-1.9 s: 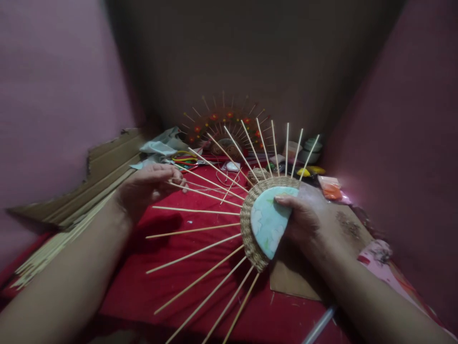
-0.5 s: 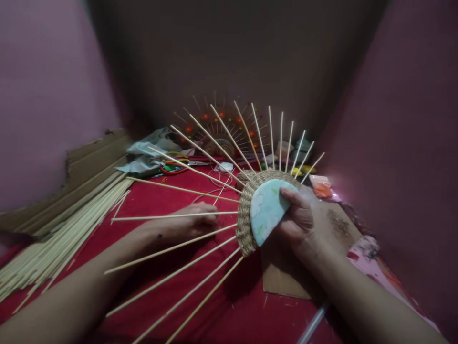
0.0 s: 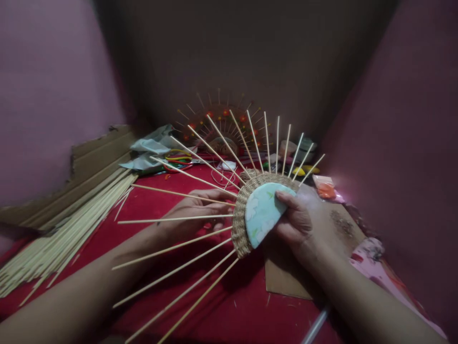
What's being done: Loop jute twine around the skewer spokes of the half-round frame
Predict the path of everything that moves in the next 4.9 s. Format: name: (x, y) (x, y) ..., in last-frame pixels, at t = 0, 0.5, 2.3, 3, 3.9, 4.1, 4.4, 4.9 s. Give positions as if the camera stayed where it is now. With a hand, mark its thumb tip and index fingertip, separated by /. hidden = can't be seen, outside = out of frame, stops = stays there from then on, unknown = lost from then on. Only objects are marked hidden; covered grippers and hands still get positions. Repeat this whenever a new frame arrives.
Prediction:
half-round frame with skewer spokes: (259, 206) (250, 202) (274, 194) (273, 195) (262, 200) (258, 201) (261, 198) (274, 190)
jute twine: (230, 204) (224, 201) (206, 187) (220, 198) (235, 207) (232, 208) (233, 205) (231, 211)
left hand: (230, 209)/(237, 202) (233, 207)/(237, 194) (175, 184)/(171, 192) (210, 212)/(215, 205) (234, 216)/(243, 207) (227, 211)/(242, 206) (236, 210)/(243, 196) (230, 214)/(226, 223)
right hand: (274, 195)/(274, 190) (267, 199)/(269, 192) (279, 190)/(279, 178) (280, 190)/(280, 180) (268, 196)/(271, 189) (262, 207)/(261, 193) (261, 208)/(255, 189) (272, 197)/(272, 184)

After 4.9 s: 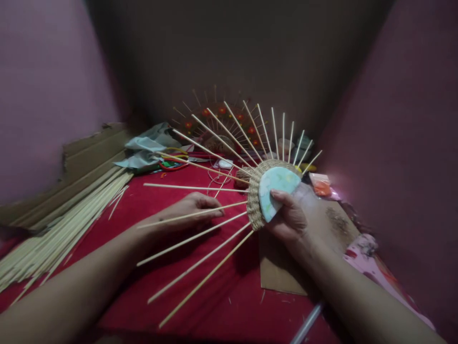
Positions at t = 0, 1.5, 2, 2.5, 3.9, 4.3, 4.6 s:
half-round frame with skewer spokes: (270, 187) (269, 186) (263, 190) (262, 191) (283, 178) (281, 177) (289, 165)
jute twine: (228, 208) (219, 218) (232, 212) hidden (219, 199) (211, 202) (207, 196)
left hand: (227, 212)/(223, 221) (221, 207)/(231, 200) (234, 221)/(250, 217) unknown
right hand: (269, 194)/(269, 181) (268, 191)/(272, 180) (261, 198)/(264, 183) (259, 205)/(258, 185) (273, 187)/(274, 173) (269, 187)/(274, 171) (270, 178)/(276, 165)

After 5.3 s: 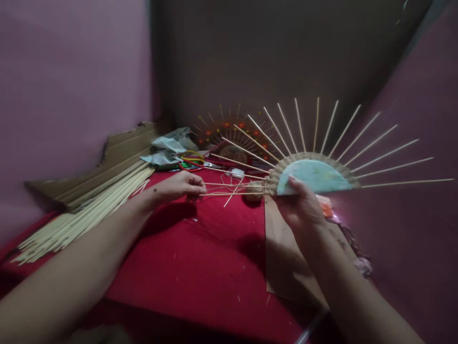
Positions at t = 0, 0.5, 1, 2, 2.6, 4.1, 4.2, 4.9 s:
half-round frame with skewer spokes: (308, 174) (277, 170) (278, 173) (271, 187) stops
jute twine: (225, 191) (236, 198) (232, 194) (233, 203) (237, 206) (230, 200) stops
left hand: (207, 192)/(201, 198) (224, 220)/(223, 226) (235, 206)/(243, 193) (236, 214)/(238, 218) (242, 210)/(235, 222) (227, 202)/(229, 203) stops
right hand: (289, 178)/(294, 170) (272, 170)/(265, 164) (266, 176)/(266, 170) (247, 197)/(246, 193) (248, 197)/(247, 197) (245, 199)/(246, 199) (245, 201)/(244, 200) (248, 200)/(247, 199)

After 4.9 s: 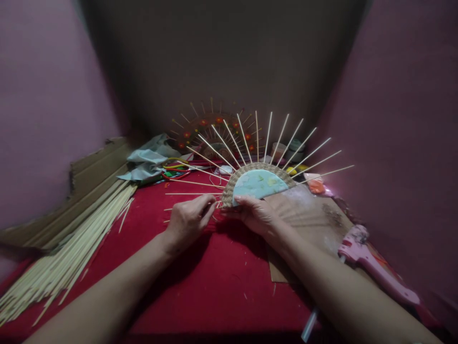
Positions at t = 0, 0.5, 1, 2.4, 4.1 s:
half-round frame with skewer spokes: (258, 181) (255, 183) (254, 184) (252, 190) (252, 198)
jute twine: (218, 204) (219, 206) (218, 206) (217, 210) (220, 222)
pink hot glue gun: (364, 258) (364, 258) (364, 258) (364, 258) (339, 238)
left hand: (216, 205)/(216, 205) (216, 206)/(215, 208) (215, 208)/(216, 205) (214, 218)/(212, 215) (218, 216)/(212, 222)
right hand: (236, 198)/(235, 197) (237, 199)/(238, 198) (234, 201)/(234, 199) (235, 204)/(236, 201) (323, 253)/(311, 231)

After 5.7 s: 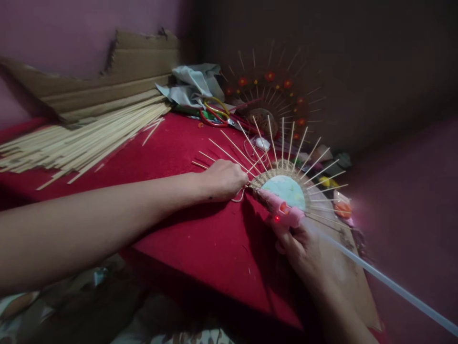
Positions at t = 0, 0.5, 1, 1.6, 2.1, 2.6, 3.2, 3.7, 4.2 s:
pink hot glue gun: (283, 210) (283, 210) (283, 210) (283, 210) (290, 219) (326, 241) (356, 259) (353, 260) (363, 270)
right hand: (275, 215)/(264, 214) (276, 213)/(265, 212) (276, 214)/(265, 212) (276, 214)/(265, 222) (280, 224)/(271, 216) unknown

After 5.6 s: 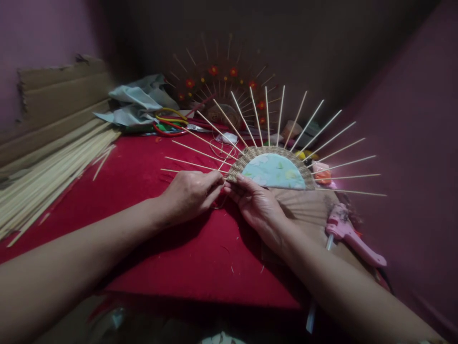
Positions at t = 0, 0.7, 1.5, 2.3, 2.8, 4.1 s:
half-round frame with skewer spokes: (272, 167) (270, 165) (269, 166) (279, 162) (298, 156) (298, 154)
jute twine: (221, 194) (218, 187) (219, 187) (218, 189) (211, 175) (203, 171)
left hand: (222, 187)/(219, 188) (218, 180)/(215, 181) (219, 180)/(214, 181) (216, 174)/(212, 177) (203, 169)/(196, 172) unknown
right hand: (237, 177)/(238, 176) (234, 180)/(235, 178) (233, 182)/(235, 182) (243, 177)/(245, 178) (256, 170)/(258, 171) (259, 170)/(257, 172)

